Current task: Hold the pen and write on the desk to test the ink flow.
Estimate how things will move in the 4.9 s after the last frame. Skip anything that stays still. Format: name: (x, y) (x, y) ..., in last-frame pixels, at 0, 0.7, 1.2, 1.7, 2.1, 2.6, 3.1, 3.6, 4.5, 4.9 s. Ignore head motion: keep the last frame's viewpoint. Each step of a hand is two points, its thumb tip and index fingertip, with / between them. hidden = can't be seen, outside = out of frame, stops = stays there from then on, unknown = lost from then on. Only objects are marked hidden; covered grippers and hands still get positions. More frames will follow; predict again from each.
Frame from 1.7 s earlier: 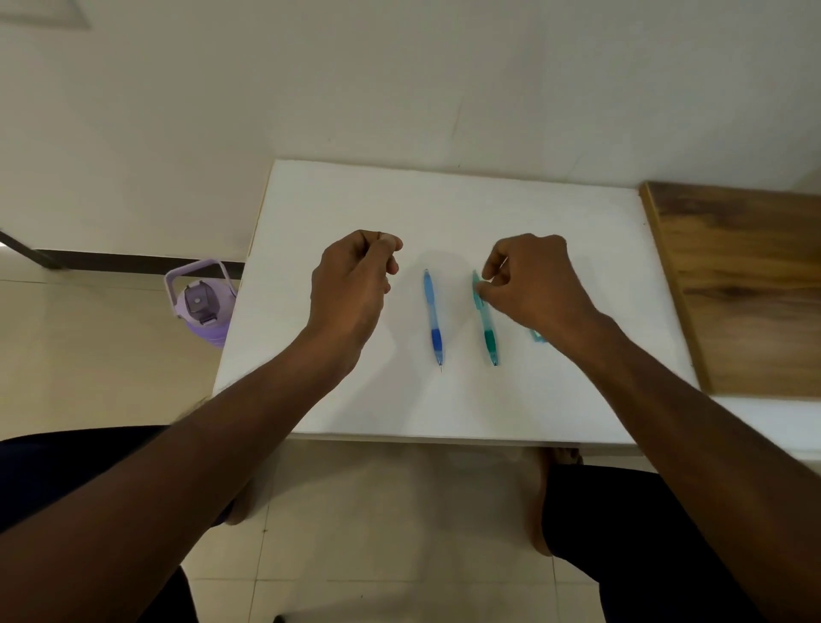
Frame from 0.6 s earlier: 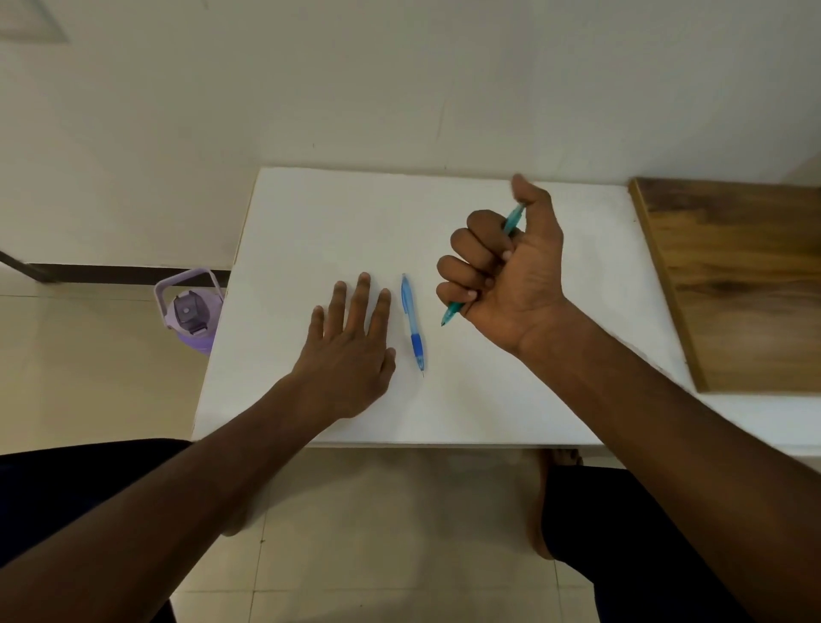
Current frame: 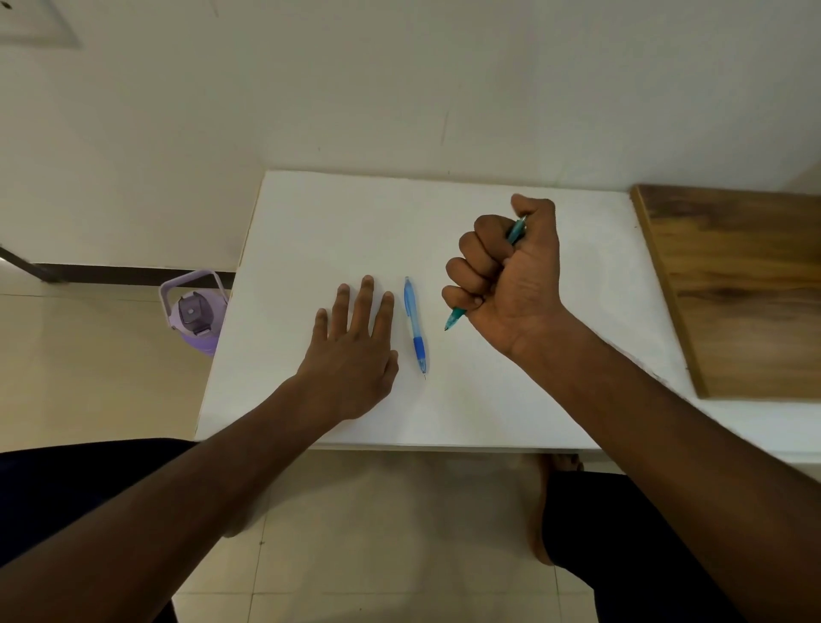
teal green mechanical pen: (486, 272) (481, 276) (482, 274) (482, 275) (470, 284) (470, 285) (486, 277) (481, 277) (474, 279) (474, 279)
right hand: (509, 203)/(513, 262) (503, 205)/(508, 265) (501, 203)/(506, 266) (501, 203)/(504, 269) (480, 216)/(491, 275) (479, 218)/(491, 275) (511, 215)/(515, 265) (512, 213)/(511, 263) (498, 214)/(498, 268) (500, 214)/(500, 269)

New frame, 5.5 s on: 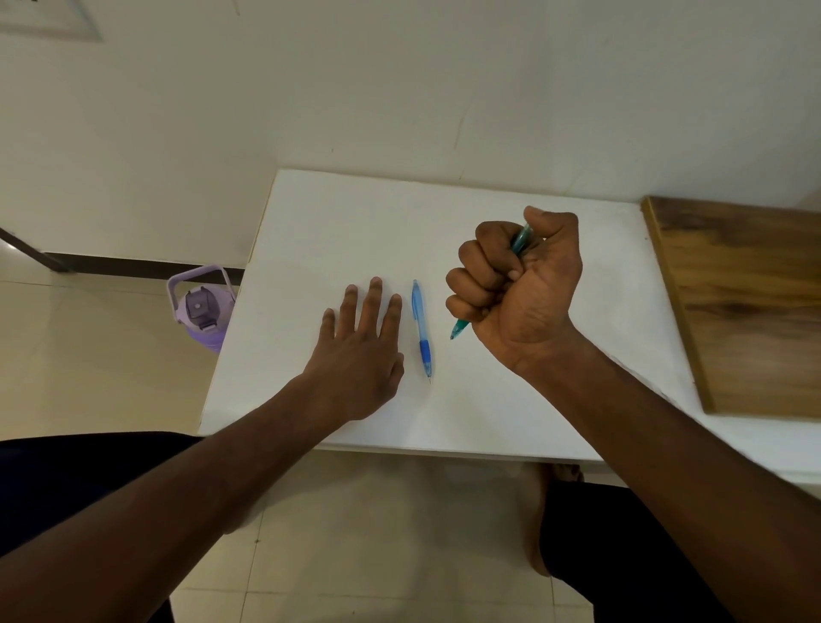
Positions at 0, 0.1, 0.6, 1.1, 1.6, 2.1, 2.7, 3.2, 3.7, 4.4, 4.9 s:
teal green mechanical pen: (491, 281) (487, 284) (493, 280) (493, 280) (500, 279) (499, 279) (512, 266) (510, 268) (492, 275) (445, 332) (444, 330)
left hand: (400, 351)/(395, 292) (401, 352)/(396, 293) (399, 351)/(395, 292) (399, 351)/(395, 292) (399, 351)/(394, 292) (400, 353)/(394, 293) (366, 300)/(447, 321) (365, 296)/(456, 317) (377, 279)/(419, 299) (392, 363)/(375, 292) (394, 363)/(378, 291)
right hand: (513, 217)/(512, 274) (511, 219)/(511, 274) (518, 216)/(515, 272) (519, 208)/(515, 269) (523, 214)/(524, 268) (523, 214)/(525, 265) (550, 214)/(543, 254) (547, 218)/(539, 258) (492, 235)/(485, 236) (430, 293)/(451, 300) (425, 290)/(454, 294)

